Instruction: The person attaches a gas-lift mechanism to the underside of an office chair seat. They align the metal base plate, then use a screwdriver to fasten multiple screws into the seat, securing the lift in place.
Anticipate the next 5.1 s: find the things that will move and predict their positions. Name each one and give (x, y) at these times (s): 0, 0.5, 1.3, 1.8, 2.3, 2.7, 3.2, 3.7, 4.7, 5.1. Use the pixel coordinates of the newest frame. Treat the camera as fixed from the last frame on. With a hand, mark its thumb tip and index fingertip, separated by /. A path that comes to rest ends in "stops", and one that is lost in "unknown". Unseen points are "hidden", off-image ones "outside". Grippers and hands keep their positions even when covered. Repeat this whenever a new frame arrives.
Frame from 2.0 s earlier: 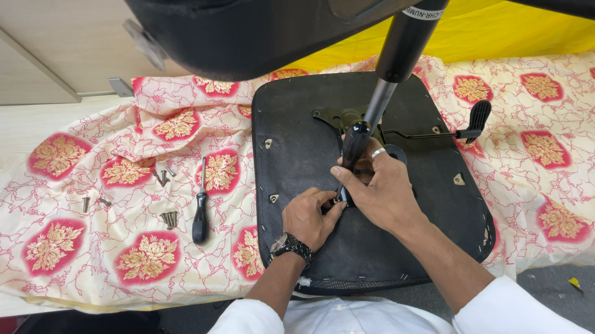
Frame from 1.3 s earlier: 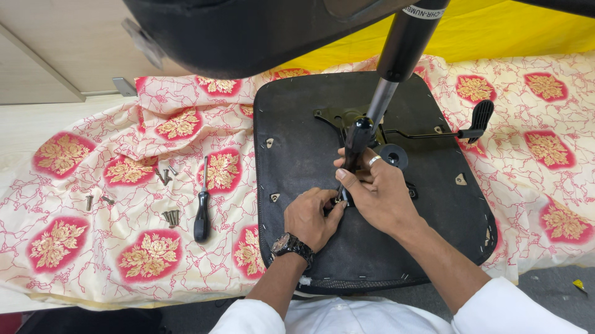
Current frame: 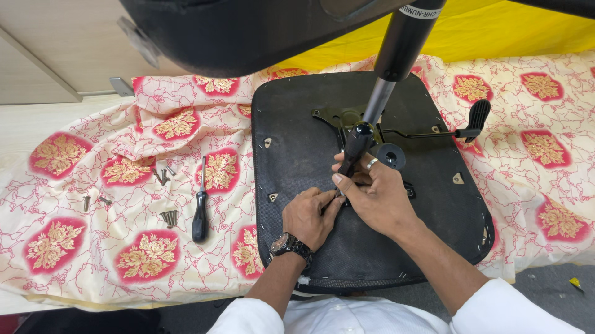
screwdriver with glossy black handle: (353, 154) (349, 154) (344, 158) (353, 153) (342, 155) (345, 159) (345, 157) (347, 158) (354, 159) (352, 170)
right hand: (337, 176)/(339, 161) (338, 183)/(338, 165) (334, 186)/(337, 183) (336, 184)/(340, 182) (333, 185)/(336, 181) (336, 188)/(339, 184) (334, 185)/(336, 179) (335, 185)/(336, 180) (336, 186)/(340, 184) (335, 192)/(336, 186)

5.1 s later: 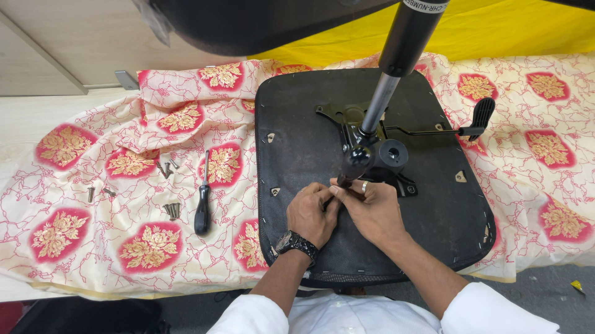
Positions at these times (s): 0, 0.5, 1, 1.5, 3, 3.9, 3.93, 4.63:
screwdriver with glossy black handle: (352, 168) (343, 150) (350, 165) (348, 149) (323, 165) (333, 161) (334, 161) (351, 147)

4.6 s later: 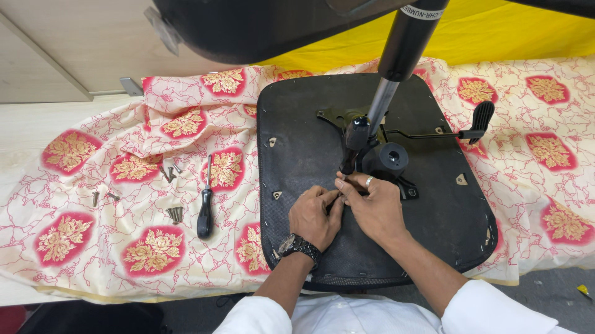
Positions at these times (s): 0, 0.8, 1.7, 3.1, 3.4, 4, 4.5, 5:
screwdriver with glossy black handle: (352, 150) (336, 161) (333, 162) (343, 164) (349, 156) (342, 150) (350, 149) (354, 153)

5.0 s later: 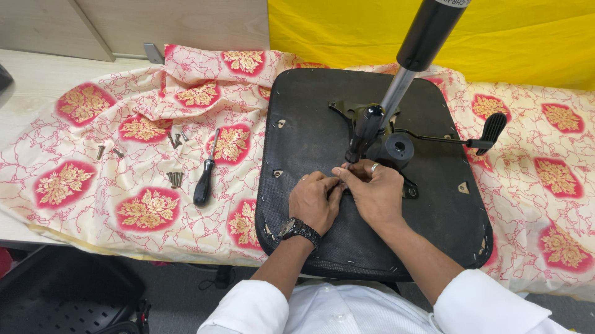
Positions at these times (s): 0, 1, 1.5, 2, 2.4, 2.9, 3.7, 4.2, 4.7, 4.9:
screwdriver with glossy black handle: (361, 139) (348, 137) (350, 144) (349, 144) (349, 144) (346, 143) (351, 140) (342, 153) (358, 148) (351, 145)
right hand: (340, 171)/(345, 170) (334, 169)/(335, 161) (335, 171)/(337, 164) (337, 172)/(339, 168) (337, 172)/(339, 169) (337, 171)/(339, 166) (336, 171)/(340, 168) (330, 172)/(337, 151) (337, 161)/(340, 147) (329, 163)/(336, 156)

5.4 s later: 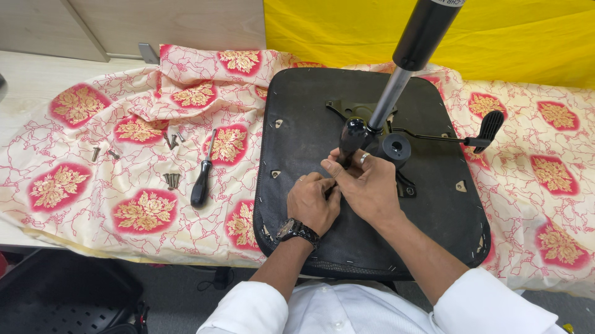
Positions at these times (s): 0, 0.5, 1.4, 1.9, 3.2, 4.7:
screwdriver with glossy black handle: (348, 148) (360, 155) (352, 140) (344, 140) (363, 146) (346, 146)
right hand: (328, 164)/(333, 159) (339, 163)/(346, 129) (335, 159)/(341, 149) (327, 157)/(339, 148) (347, 161)/(353, 139) (330, 162)/(338, 154)

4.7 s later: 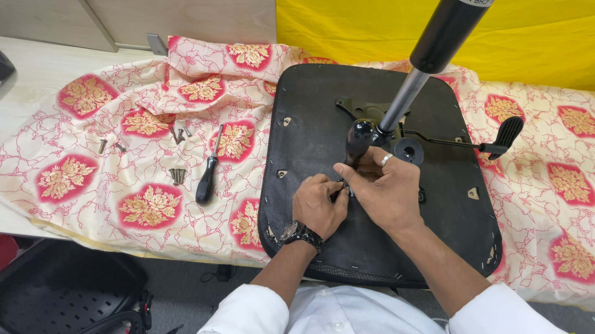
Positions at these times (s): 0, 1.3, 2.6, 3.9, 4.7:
screwdriver with glossy black handle: (356, 149) (356, 146) (378, 154) (391, 217) (301, 201)
left hand: (345, 191)/(342, 186) (344, 191)/(342, 184) (345, 192)/(342, 186) (352, 248)/(348, 220) (282, 201)/(283, 194)
right hand: (339, 166)/(347, 157) (337, 162)/(353, 161) (359, 172)/(374, 169) (391, 234)/(394, 227) (303, 214)/(311, 215)

